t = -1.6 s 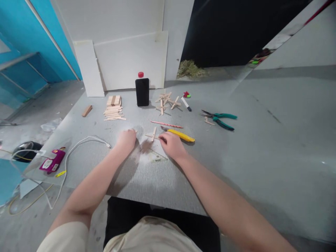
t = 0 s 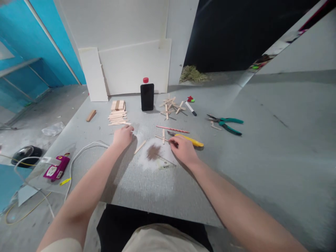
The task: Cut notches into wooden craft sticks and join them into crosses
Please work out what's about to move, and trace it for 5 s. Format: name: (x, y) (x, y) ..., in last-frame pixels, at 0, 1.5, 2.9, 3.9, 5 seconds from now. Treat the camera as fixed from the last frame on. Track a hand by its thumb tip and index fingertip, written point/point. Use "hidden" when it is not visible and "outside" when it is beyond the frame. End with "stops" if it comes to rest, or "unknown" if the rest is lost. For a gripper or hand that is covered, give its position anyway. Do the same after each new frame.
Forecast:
yellow utility knife: (188, 140) (188, 140) (189, 133) (178, 147) (208, 130)
flat wooden craft stick: (140, 147) (160, 152) (177, 148) stops
red and white patterned pencil: (173, 130) (173, 130) (173, 130) (173, 130) (180, 126)
left hand: (136, 136)/(133, 131) (163, 151)/(160, 146) (168, 168)/(169, 161) (173, 173)/(167, 164) (171, 168)/(165, 158)
right hand: (166, 143)/(167, 137) (175, 161)/(171, 163) (186, 139)/(185, 133) (175, 151)/(174, 145) (181, 137)/(181, 130)

